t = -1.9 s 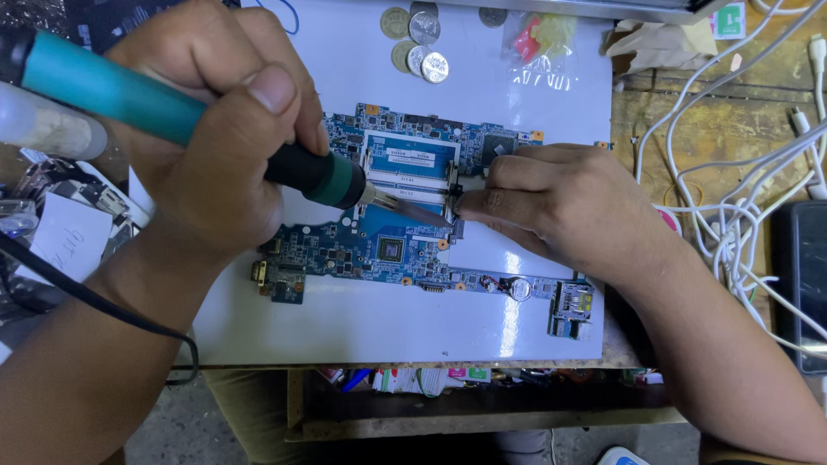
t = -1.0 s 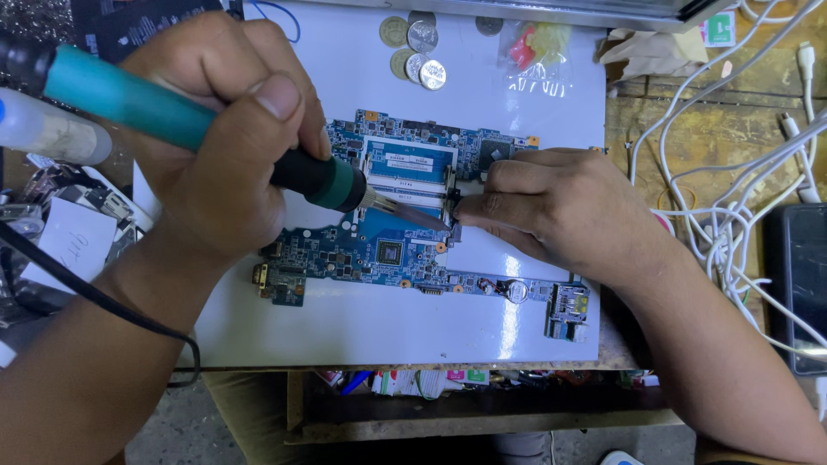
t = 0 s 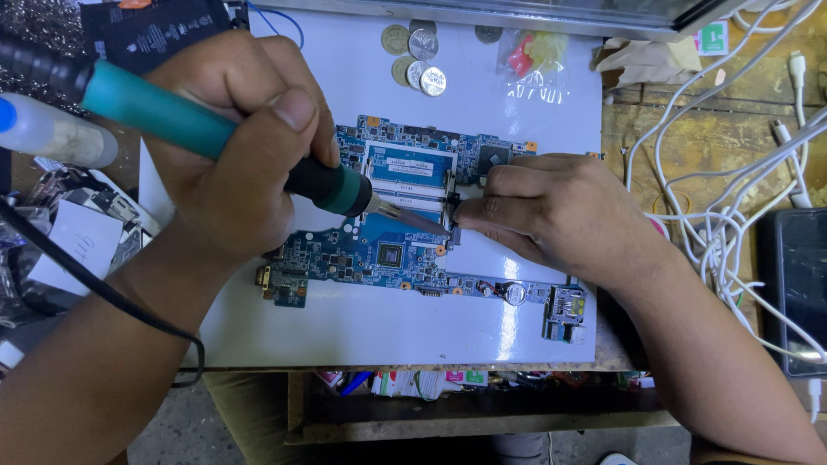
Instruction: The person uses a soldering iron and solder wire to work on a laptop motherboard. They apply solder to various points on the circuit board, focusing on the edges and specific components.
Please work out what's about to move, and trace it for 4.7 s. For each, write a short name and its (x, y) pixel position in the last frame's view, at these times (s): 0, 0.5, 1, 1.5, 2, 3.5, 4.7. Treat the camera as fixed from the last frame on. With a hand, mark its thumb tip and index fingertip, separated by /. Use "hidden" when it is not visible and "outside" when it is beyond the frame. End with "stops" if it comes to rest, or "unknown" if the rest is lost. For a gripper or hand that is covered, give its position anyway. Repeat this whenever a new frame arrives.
teal soldering iron: (251, 156) (251, 153) (250, 153) (249, 154) (254, 153) (244, 146) (223, 122)
left hand: (299, 100)/(278, 146) (298, 95)/(278, 144) (299, 95)/(278, 142) (297, 96)/(276, 147) (303, 94)/(277, 149) (295, 86)/(270, 141) (244, 61)/(239, 122)
right hand: (469, 230)/(473, 212) (469, 232)/(470, 214) (471, 232)/(469, 214) (471, 230)/(472, 211) (547, 120)/(535, 100) (534, 140)/(536, 130) (576, 91)/(590, 102)

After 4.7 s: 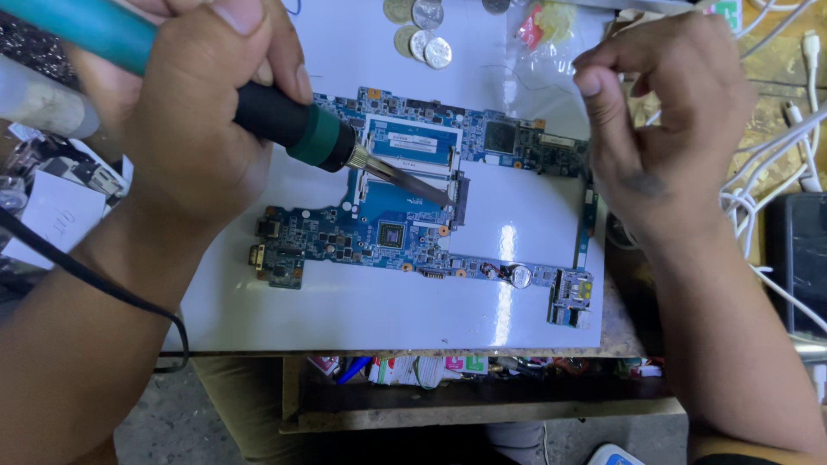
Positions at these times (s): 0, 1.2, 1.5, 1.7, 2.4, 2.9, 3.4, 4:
teal soldering iron: (213, 90) (230, 122) (230, 128) (227, 127) (202, 91) (185, 34) (251, 132) (417, 167)
blue laptop motherboard: (424, 207) (424, 207) (424, 207) (424, 207) (424, 207) (426, 206) (430, 209) (492, 197)
left hand: (235, 23)/(231, 92) (268, 46)/(251, 104) (266, 56)/(250, 111) (259, 55)/(242, 104) (228, 27)/(215, 67) (229, 34)/(209, 55) (307, 111)/(283, 107) (455, 138)/(409, 150)
right hand: (586, 67)/(601, 79) (724, 49)/(712, 60) (722, 57)/(710, 63) (721, 58)/(710, 64) (569, 153)/(594, 109) (532, 193)/(550, 122) (548, 167)/(533, 138) (526, 146)/(540, 101)

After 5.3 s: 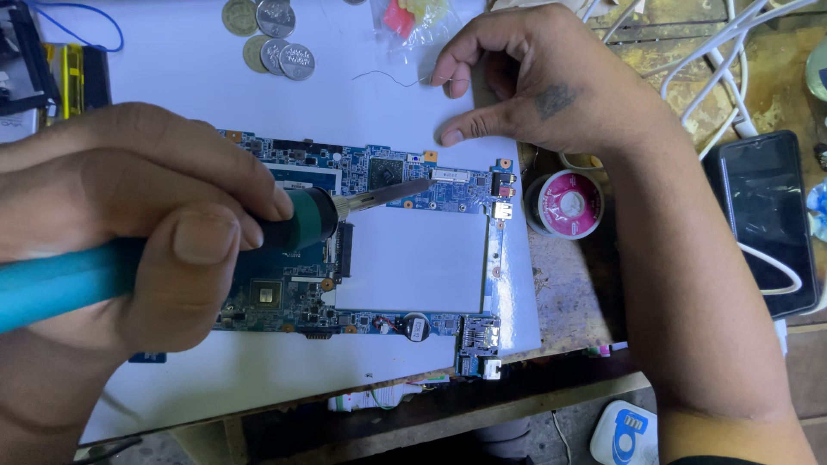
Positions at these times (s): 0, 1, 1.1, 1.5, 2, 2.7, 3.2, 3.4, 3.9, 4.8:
teal soldering iron: (194, 248) (184, 255) (181, 253) (187, 252) (197, 254) (213, 260) (220, 274) (226, 272) (242, 286) (239, 280)
left hand: (227, 202)/(218, 214) (217, 208)/(215, 224) (220, 207)/(212, 219) (239, 200)/(225, 213) (251, 189)/(240, 222) (269, 203)/(247, 224) (271, 223)/(249, 237) (285, 221)/(265, 234) (328, 249)/(294, 255) (297, 239)/(274, 245)
right hand: (442, 143)/(442, 90) (439, 139)/(443, 91) (437, 135)/(442, 93) (438, 123)/(442, 88) (438, 123)/(441, 90) (432, 116)/(450, 92) (433, 118)/(446, 88) (432, 120)/(444, 90) (429, 121)/(443, 88) (438, 117)/(437, 97)

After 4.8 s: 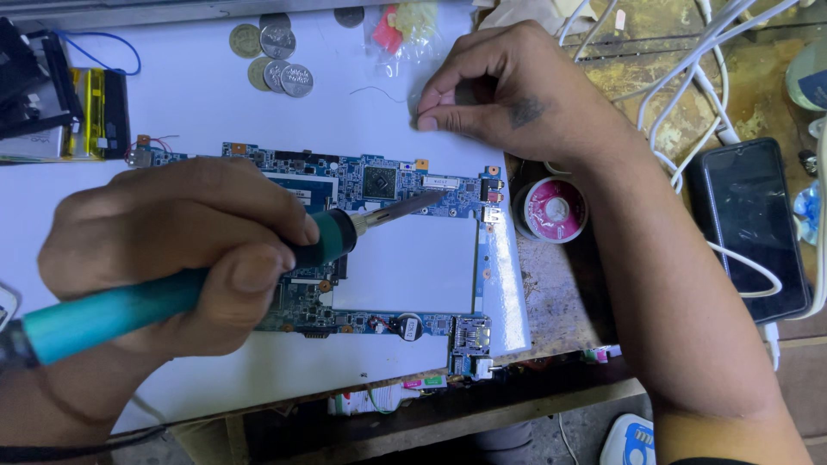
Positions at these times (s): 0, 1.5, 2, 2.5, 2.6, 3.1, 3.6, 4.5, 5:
teal soldering iron: (230, 276) (148, 198) (142, 191) (148, 194) (146, 196) (144, 192) (147, 186) (189, 214) (202, 225)
thin piece of solder wire: (395, 99) (471, 22) (455, 47) (452, 26) (456, 23) (445, 42) (453, 103) (454, 168) (457, 171)
left hand: (283, 238)/(263, 246) (90, 140)/(147, 172) (93, 132)/(150, 160) (103, 131)/(153, 164) (102, 130)/(153, 161) (100, 133)/(146, 160) (102, 122)/(155, 155) (196, 163)/(217, 184) (237, 170)/(238, 193)
right hand: (425, 127)/(424, 109) (487, 29)/(483, 24) (461, 16)/(469, 47) (474, 7)/(459, 23) outside/(461, 21) (466, 21)/(459, 29) (474, 92)/(462, 81) (482, 171)/(483, 149) (482, 174)/(485, 151)

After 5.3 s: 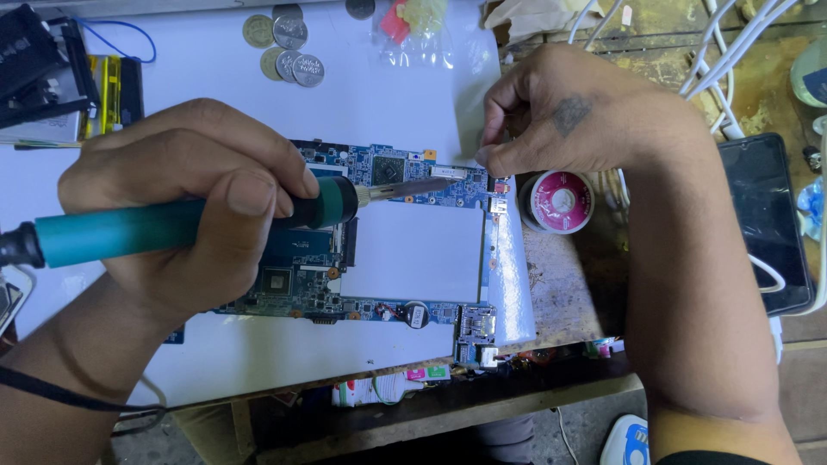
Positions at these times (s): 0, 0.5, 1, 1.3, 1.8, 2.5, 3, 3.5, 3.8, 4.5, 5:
teal soldering iron: (233, 217) (236, 216) (237, 218) (236, 218) (240, 222) (241, 222) (242, 223) (239, 222) (243, 227) stops
thin piece of solder wire: (467, 167) (468, 166) (468, 166) (467, 167) (467, 166) (466, 166) (469, 168) (467, 166) (473, 128) (448, 107) (446, 102)
left hand: (272, 168)/(264, 195) (278, 170)/(265, 204) (279, 173)/(263, 201) (273, 169)/(262, 197) (284, 178)/(273, 202) (283, 178)/(270, 210) (282, 181)/(272, 212) (279, 179)/(270, 206) (287, 188)/(277, 219) stops
right hand: (492, 168)/(494, 147) (492, 169)/(496, 148) (491, 168)/(493, 148) (488, 168)/(493, 147) (490, 166)/(495, 145) (489, 166)/(491, 148) (486, 167)/(490, 149) (486, 168)/(493, 152) (490, 124)/(491, 130) (462, 100)/(476, 108) (462, 99)/(477, 114)

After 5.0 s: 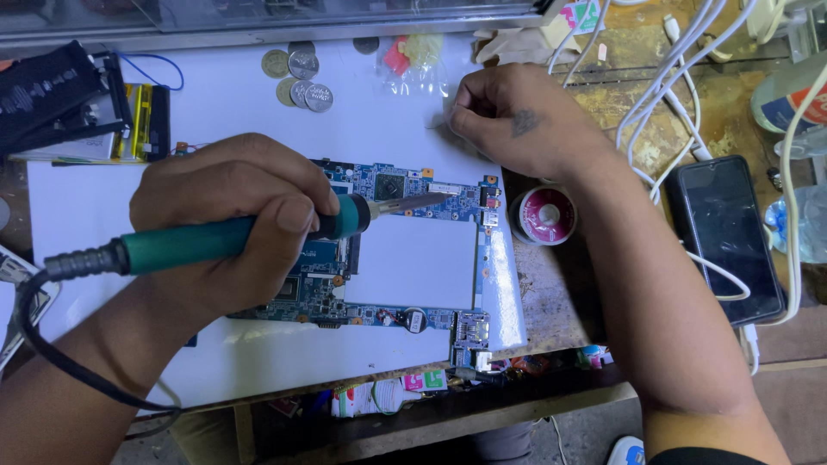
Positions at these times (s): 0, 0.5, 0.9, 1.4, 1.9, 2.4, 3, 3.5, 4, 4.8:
thin piece of solder wire: (442, 125) (445, 104) (440, 112) stops
left hand: (307, 198)/(298, 221) (323, 217)/(307, 236) (323, 210)/(309, 232) (318, 213)/(304, 235) (315, 219)/(298, 239) (319, 214)/(307, 235) stops
right hand: (456, 122)/(469, 135) (465, 88)/(475, 100) (458, 103)/(474, 108) (454, 108)/(476, 113) (454, 107)/(474, 115) (454, 108)/(480, 119) (455, 107)/(476, 117) (456, 108)/(477, 118) (455, 107)/(474, 116) (456, 105)/(480, 119)

